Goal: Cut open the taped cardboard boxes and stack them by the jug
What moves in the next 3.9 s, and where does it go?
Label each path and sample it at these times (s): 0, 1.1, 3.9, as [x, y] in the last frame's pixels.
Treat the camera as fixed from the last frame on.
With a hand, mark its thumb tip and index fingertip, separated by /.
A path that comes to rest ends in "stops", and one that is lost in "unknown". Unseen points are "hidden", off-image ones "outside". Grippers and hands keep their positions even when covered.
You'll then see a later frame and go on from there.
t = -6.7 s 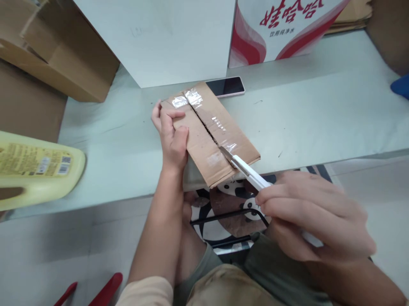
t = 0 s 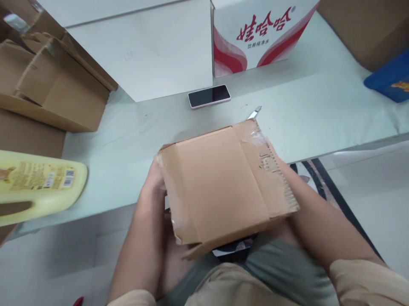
small taped cardboard box: [224, 187] [206, 114] [324, 17]
left hand: [183, 150]/[179, 154] [162, 132]/[167, 131] [148, 121]/[170, 125]
right hand: [237, 137]/[236, 143] [239, 150]/[242, 152] [307, 80]/[309, 77]

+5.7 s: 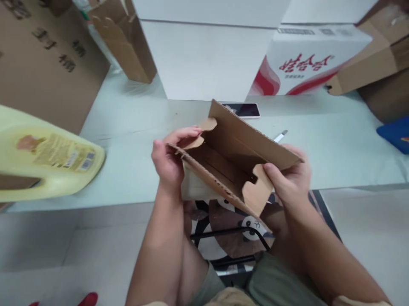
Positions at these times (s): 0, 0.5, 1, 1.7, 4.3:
small taped cardboard box: [233, 162] [295, 160] [268, 169] [269, 167] [249, 109]
left hand: [152, 129]/[195, 139] [220, 122]/[219, 128] [222, 144]/[219, 133] [224, 132]/[218, 136] [197, 130]/[210, 139]
right hand: [265, 167]/[275, 151] [279, 186]/[277, 164] [271, 190]/[273, 169] [273, 193]/[273, 169] [255, 176]/[256, 147]

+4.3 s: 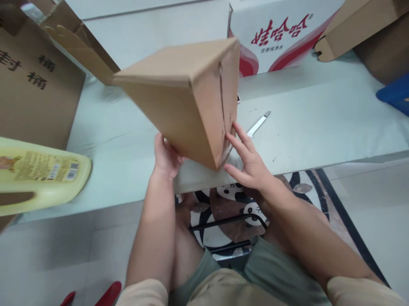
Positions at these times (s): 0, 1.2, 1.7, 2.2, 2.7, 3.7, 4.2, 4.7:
small taped cardboard box: [192, 98] [197, 127] [201, 128] [203, 128] [206, 127] stops
white utility knife: [257, 126] [257, 126] [253, 128] [278, 127] [267, 170] [255, 178] [262, 177] [280, 150]
left hand: [160, 128]/[182, 134] [178, 138]/[179, 122] [187, 142]/[191, 129] [190, 140]/[194, 129] [193, 141]/[198, 129] [193, 140]/[198, 129] [193, 140]/[198, 130] [225, 175]/[206, 121]
right hand: [223, 167]/[221, 136] [221, 173]/[212, 155] [245, 145]/[249, 141] [268, 129]/[256, 117] [244, 160]/[239, 163] [235, 167]/[231, 172] [239, 165]/[235, 172] [269, 149]/[270, 141]

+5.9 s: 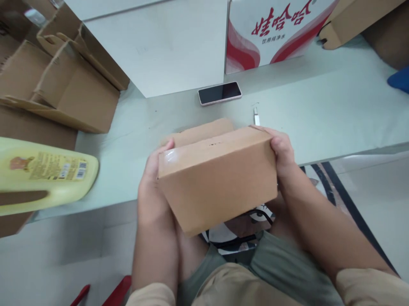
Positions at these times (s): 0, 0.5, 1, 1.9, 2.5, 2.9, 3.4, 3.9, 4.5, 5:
small taped cardboard box: [217, 177] [217, 164] [226, 181] [208, 166] [193, 140] [202, 142] [209, 127] [200, 139] [203, 153] [267, 83]
right hand: [271, 136]/[247, 133] [260, 130]/[243, 119] [256, 139]/[236, 133] [263, 126]/[259, 117] [236, 150]/[235, 127] [250, 137]/[251, 121] [211, 171]/[215, 158] [216, 183]/[216, 178] [253, 133]/[252, 134] [328, 129]/[320, 132]

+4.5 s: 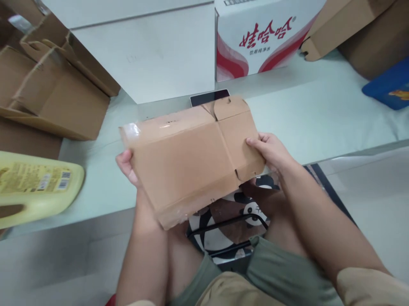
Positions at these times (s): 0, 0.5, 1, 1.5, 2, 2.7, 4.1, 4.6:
small taped cardboard box: [195, 160] [256, 92] outside [318, 41] stops
small taped cardboard box: [51, 95] [51, 95] [51, 95] [51, 95] [51, 95] [72, 112] [214, 163] [216, 163]
left hand: [125, 147]/[144, 136] [124, 135]/[158, 126] [131, 130]/[162, 128] [122, 129]/[154, 128] [110, 153]/[109, 155] [21, 191]/[12, 201] [190, 136]/[194, 124] [189, 140]/[192, 128]
right hand: [243, 139]/[243, 140] [311, 136]/[305, 138] [403, 81]/outside [311, 101]/[316, 99] [188, 124]/[184, 118] [76, 123]/[78, 110] [245, 194]/[231, 160] [246, 188]/[230, 160]

